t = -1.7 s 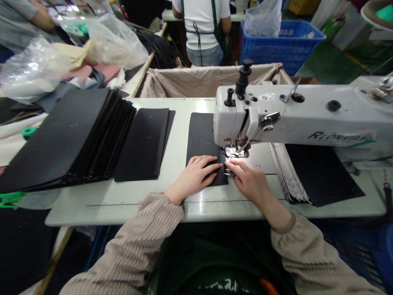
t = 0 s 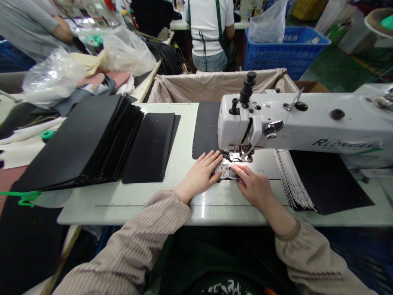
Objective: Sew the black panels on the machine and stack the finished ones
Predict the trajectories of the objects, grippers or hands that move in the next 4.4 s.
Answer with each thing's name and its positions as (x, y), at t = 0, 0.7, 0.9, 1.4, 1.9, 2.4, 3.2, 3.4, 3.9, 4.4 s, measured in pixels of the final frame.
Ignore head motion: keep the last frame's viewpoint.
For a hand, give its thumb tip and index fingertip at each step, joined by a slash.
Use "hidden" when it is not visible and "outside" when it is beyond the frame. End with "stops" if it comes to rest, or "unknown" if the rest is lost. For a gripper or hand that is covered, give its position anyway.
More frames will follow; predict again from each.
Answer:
black panel: (208, 130) (208, 131) (207, 131) (176, 199) (221, 207) (225, 206) (224, 208) (224, 207) (220, 204) (220, 205)
metal thread snips: (234, 179) (236, 177) (235, 178) (250, 190) (303, 236) (278, 229) (278, 224) (280, 225) (290, 233) (301, 235)
left hand: (222, 172)/(224, 156) (221, 172)/(219, 151) (222, 169)/(217, 148) (185, 211)/(185, 195) (254, 228)/(253, 212) (272, 227)/(268, 227) (266, 224)/(263, 225) (260, 221)/(260, 220) (253, 216)/(260, 208) (254, 217)/(263, 209)
right hand: (240, 179)/(232, 166) (239, 179)/(232, 166) (240, 179)/(233, 167) (253, 194)/(247, 180) (295, 233)/(290, 224) (281, 238)/(281, 236) (273, 226)/(269, 214) (274, 229)/(270, 216) (278, 229)/(274, 230) (290, 229)/(284, 224)

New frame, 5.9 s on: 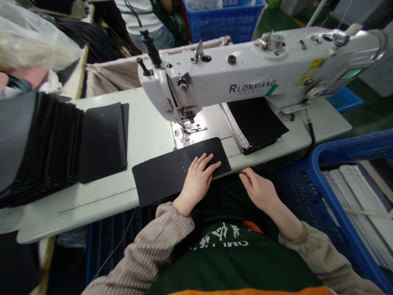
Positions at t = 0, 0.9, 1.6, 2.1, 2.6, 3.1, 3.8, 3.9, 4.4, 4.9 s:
black panel: (181, 170) hidden (182, 167) (182, 167) (183, 166) (183, 165) (180, 203) (172, 196) (146, 191) outside
metal thread snips: (249, 179) (236, 172) (232, 171) (236, 171) (233, 170) (244, 167) (236, 152) (234, 151) (224, 154) (252, 150)
right hand: (240, 177)/(244, 181) (234, 175)/(237, 176) (234, 176)/(237, 177) (237, 174)/(239, 176) (234, 173)/(236, 176) (237, 170)/(240, 167) (226, 157)/(226, 160) (222, 155)/(224, 158) (215, 158)/(217, 159) (242, 153)/(243, 136)

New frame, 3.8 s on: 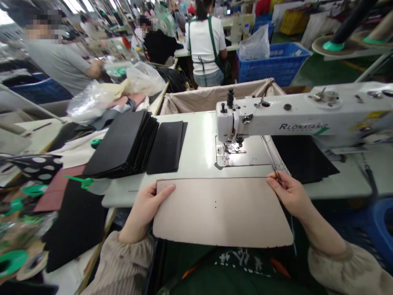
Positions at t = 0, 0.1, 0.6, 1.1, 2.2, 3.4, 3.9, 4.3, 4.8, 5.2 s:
black panel: (220, 211) (215, 203) (193, 192) (114, 137) (117, 141) stops
black panel: (303, 158) (303, 158) (303, 158) (304, 158) (208, 206) (215, 187) (216, 187) (215, 186) (214, 178) (214, 169)
metal thread snips: (279, 179) (279, 177) (267, 178) (296, 181) (230, 168) stops
left hand: (174, 189)/(172, 188) (171, 187)/(171, 186) (135, 179)/(138, 176) (120, 157)/(127, 147) (216, 188)/(222, 174) unknown
right hand: (269, 182)/(267, 185) (267, 179)/(266, 182) (259, 180)/(258, 181) (284, 181)/(286, 165) (233, 170)/(224, 161) (235, 167)/(228, 156) stops

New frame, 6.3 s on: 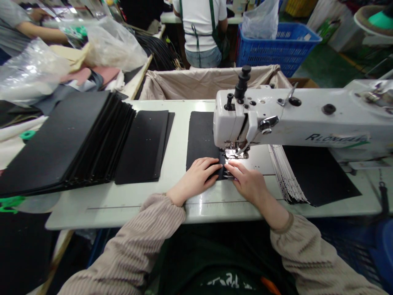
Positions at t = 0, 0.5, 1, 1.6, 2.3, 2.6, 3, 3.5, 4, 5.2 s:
black panel: (204, 146) (202, 134) (202, 128) (202, 127) (202, 131) (179, 192) (203, 206) (220, 193) (224, 194) (221, 199)
metal thread snips: (229, 176) (230, 177) (230, 177) (230, 176) (233, 176) (251, 176) (285, 215) (288, 229) (270, 227) (276, 218)
left hand: (217, 176)/(224, 167) (217, 172)/(222, 162) (219, 169)/(221, 155) (219, 168)/(221, 155) (215, 158)/(212, 144) (195, 193)/(192, 179) (211, 220)/(215, 215) (265, 226)/(264, 225) (263, 228)/(265, 228) (262, 213)/(272, 199)
right hand: (236, 177)/(226, 165) (236, 177)/(227, 164) (237, 177)/(228, 164) (236, 177)/(228, 165) (236, 176)/(229, 165) (246, 177)/(240, 172) (278, 212)/(269, 202) (284, 233)/(281, 227) (270, 234)/(272, 237) (276, 224)/(275, 222)

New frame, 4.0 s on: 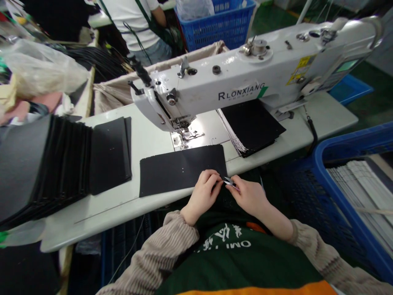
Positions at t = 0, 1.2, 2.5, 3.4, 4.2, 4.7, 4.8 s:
metal thread snips: (230, 182) (235, 174) stops
left hand: (221, 183)/(223, 183) (220, 174)/(225, 160) (223, 171)/(226, 168) (227, 172)/(227, 172) (227, 169)/(226, 171) stops
right hand: (230, 186)/(233, 188) (235, 178)/(236, 178) stops

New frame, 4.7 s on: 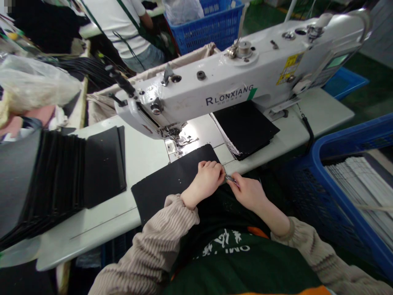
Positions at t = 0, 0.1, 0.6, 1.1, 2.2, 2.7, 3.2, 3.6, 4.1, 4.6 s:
black panel: (177, 182) (177, 182) (179, 181) (175, 197) outside outside outside stops
black panel: (245, 127) (245, 127) (245, 127) (245, 127) (245, 127) (244, 129) (173, 214) (168, 218) (174, 191) (172, 189)
metal thread snips: (230, 179) (230, 179) (236, 175) (231, 175) hidden (246, 154) (178, 229) (181, 162) (185, 162) (184, 162)
left hand: (223, 172)/(221, 175) (223, 172)/(222, 175) (187, 203)/(182, 208) (119, 227)/(126, 219) unknown
right hand: (230, 182)/(233, 183) (230, 181)/(233, 183) (231, 179)/(233, 174) (219, 178)/(213, 177) (214, 169)/(207, 156) (251, 155)/(242, 145) (167, 242)/(169, 241) (185, 162)/(173, 154) (188, 160)/(179, 152) (187, 161)/(179, 153)

